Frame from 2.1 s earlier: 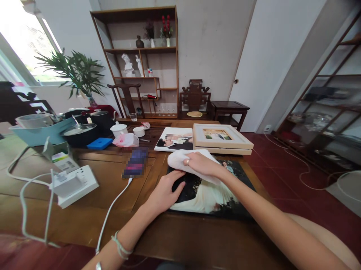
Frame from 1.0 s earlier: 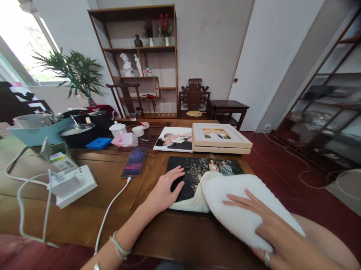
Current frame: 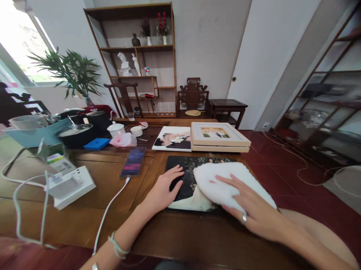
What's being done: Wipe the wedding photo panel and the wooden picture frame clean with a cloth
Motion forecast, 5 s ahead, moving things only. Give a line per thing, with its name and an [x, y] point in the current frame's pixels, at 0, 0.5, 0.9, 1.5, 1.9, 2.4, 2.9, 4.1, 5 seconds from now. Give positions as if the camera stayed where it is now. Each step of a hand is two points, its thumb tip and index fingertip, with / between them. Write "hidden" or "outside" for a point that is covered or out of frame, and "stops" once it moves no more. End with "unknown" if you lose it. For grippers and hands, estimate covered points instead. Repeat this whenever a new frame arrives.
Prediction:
white fluffy cloth: [232, 185] [232, 174] [236, 204] [218, 166] [222, 194] [212, 167] [224, 201] [225, 171] [231, 175]
right hand: [226, 208]/[227, 209] [221, 190]/[221, 191] [234, 235]/[235, 237] [205, 178]/[204, 176] [216, 227]/[213, 228] [198, 181]/[194, 177] [213, 233]/[204, 225] [211, 181]/[206, 176] [216, 181]/[212, 180]

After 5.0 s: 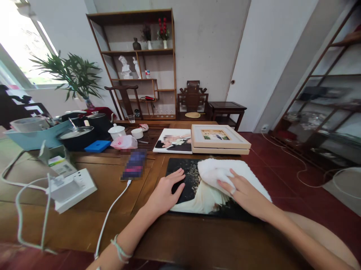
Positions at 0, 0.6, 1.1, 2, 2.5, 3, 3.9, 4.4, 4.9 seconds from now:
white fluffy cloth: [232, 178] [200, 162] [236, 172] [225, 176] [216, 171] [217, 207] [205, 199] [239, 169] [246, 210]
left hand: [184, 184]/[189, 177] [184, 184]/[187, 176] [184, 183]/[185, 172] [183, 182]/[185, 174] [182, 180]/[186, 173] [182, 179]/[188, 174] [177, 174]/[180, 162] [182, 181]/[187, 174] [182, 181]/[186, 173]
right hand: [218, 183]/[214, 182] [190, 163]/[190, 166] [226, 188]/[224, 185] [212, 195]/[209, 195] [204, 186]/[200, 183] [201, 251]/[196, 240] [206, 238]/[183, 225] [227, 181]/[234, 186] [242, 235]/[243, 240]

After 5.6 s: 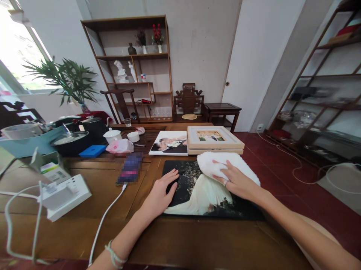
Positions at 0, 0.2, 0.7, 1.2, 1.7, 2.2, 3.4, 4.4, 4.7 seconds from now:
white fluffy cloth: [227, 168] [237, 196] [228, 176] [233, 192] [220, 170] [221, 216] [215, 178] [216, 175] [183, 163]
right hand: [214, 177]/[216, 180] [230, 217]/[229, 222] [217, 188]/[219, 191] [224, 212]/[223, 218] [207, 180]/[209, 184] [210, 254]/[208, 256] [202, 189]/[201, 191] [202, 174]/[203, 179] [171, 160]/[177, 166]

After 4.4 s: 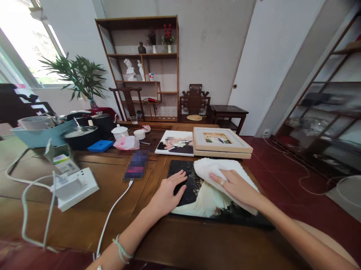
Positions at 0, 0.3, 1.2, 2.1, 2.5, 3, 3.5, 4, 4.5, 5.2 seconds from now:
white fluffy cloth: [225, 178] [190, 164] [245, 187] [235, 183] [229, 186] [217, 196] [216, 169] [213, 214] [209, 168] [222, 169]
left hand: [185, 186]/[189, 178] [184, 186]/[189, 178] [185, 186]/[188, 175] [186, 185]/[189, 175] [186, 186]/[188, 175] [185, 187]/[190, 176] [184, 182]/[188, 172] [183, 179]/[186, 170] [186, 187]/[191, 178] [185, 186]/[189, 174]
right hand: [210, 175]/[210, 181] [179, 159]/[184, 166] [235, 200]/[235, 202] [225, 197]/[227, 202] [225, 202]/[226, 205] [206, 223]/[203, 223] [199, 175]/[197, 174] [211, 267]/[194, 249] [196, 157]/[197, 165] [208, 163]/[210, 169]

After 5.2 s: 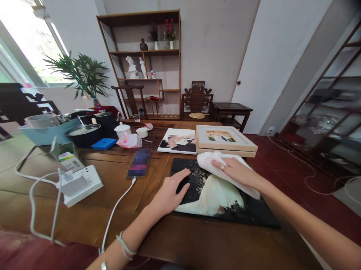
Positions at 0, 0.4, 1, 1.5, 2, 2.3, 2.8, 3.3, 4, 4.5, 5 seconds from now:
white fluffy cloth: [226, 167] [250, 189] [241, 168] [246, 220] [234, 169] [227, 210] [217, 166] [228, 205] [213, 204] [225, 173] [203, 166]
left hand: [188, 185]/[192, 173] [189, 184]/[192, 173] [189, 184]/[192, 172] [189, 184]/[191, 173] [188, 184]/[191, 173] [186, 184]/[190, 173] [188, 182]/[190, 173] [186, 182]/[191, 173] [183, 176]/[184, 161] [188, 184]/[193, 174] [188, 185]/[194, 179]
right hand: [212, 161]/[214, 168] [238, 208]/[238, 214] [228, 174]/[234, 180] [237, 252]/[241, 262] [218, 175]/[220, 180] [224, 252]/[218, 254] [200, 173]/[198, 170] [216, 238]/[209, 235] [209, 245]/[193, 238] [210, 163]/[210, 170] [188, 161]/[192, 168]

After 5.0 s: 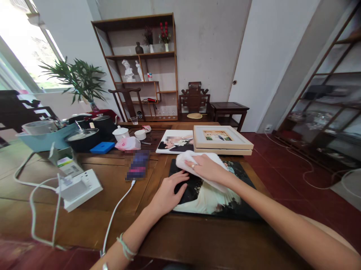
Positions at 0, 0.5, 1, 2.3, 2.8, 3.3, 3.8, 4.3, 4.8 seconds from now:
white fluffy cloth: [201, 165] [256, 178] [188, 193] [302, 210] [335, 181] [279, 183] [244, 183] [245, 184] [243, 179]
dark wedding photo panel with white back: [214, 188] [213, 188] [213, 203] [233, 185] [207, 198] [204, 197] [204, 194] [208, 194] [208, 194]
left hand: [187, 184]/[193, 179] [177, 175]/[177, 164] [153, 169]/[158, 165] [177, 188]/[175, 180] [165, 186]/[166, 181] [168, 181]/[169, 178] [173, 189]/[165, 182] [176, 191]/[176, 177] [180, 191]/[179, 176]
right hand: [186, 161]/[190, 167] [241, 182]/[234, 181] [163, 256]/[170, 220] [347, 183]/[308, 168] [339, 179]/[337, 176] unknown

